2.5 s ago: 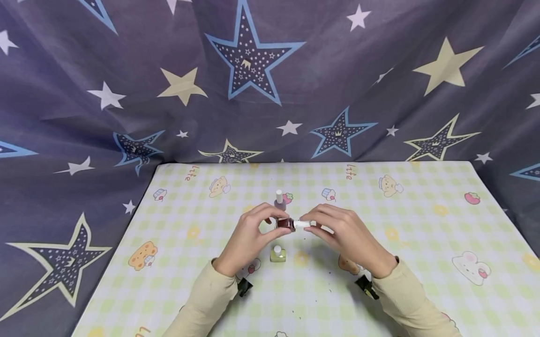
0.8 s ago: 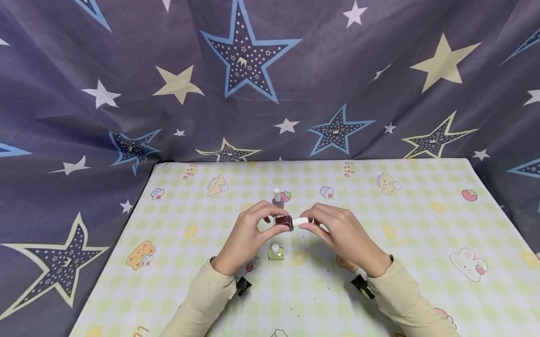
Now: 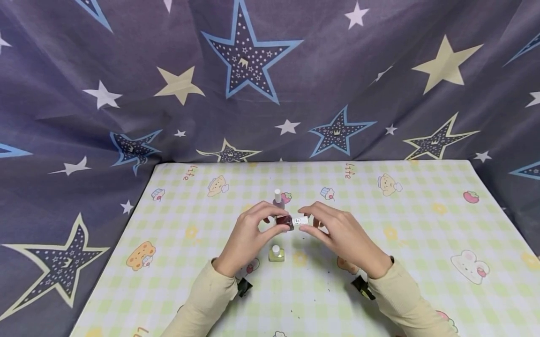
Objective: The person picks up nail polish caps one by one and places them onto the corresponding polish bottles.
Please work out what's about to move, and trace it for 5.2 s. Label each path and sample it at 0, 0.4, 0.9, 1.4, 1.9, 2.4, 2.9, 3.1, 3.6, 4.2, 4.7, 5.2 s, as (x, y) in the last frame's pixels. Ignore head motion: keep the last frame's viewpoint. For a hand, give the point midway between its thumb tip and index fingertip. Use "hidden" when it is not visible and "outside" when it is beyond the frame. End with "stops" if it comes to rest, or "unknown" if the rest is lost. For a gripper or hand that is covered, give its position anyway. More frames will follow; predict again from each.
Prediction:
dark red nail polish bottle: (284, 222) (284, 222) (284, 222) (283, 223) (283, 225) (282, 227) (280, 218) (278, 216) (272, 202) (267, 189) (265, 188) (270, 193)
white nail polish cap: (300, 221) (300, 221) (300, 221) (299, 222) (298, 224) (295, 224) (290, 215) (290, 211) (281, 196) (271, 182) (266, 181) (270, 185)
left hand: (282, 222) (282, 222) (282, 222) (281, 224) (281, 226) (279, 228) (278, 219) (276, 216) (268, 200) (261, 187) (258, 186) (262, 190)
right hand: (292, 220) (292, 223) (293, 226) (291, 224) (290, 225) (289, 223) (285, 214) (285, 210) (290, 204) (295, 202) (296, 204) (297, 207)

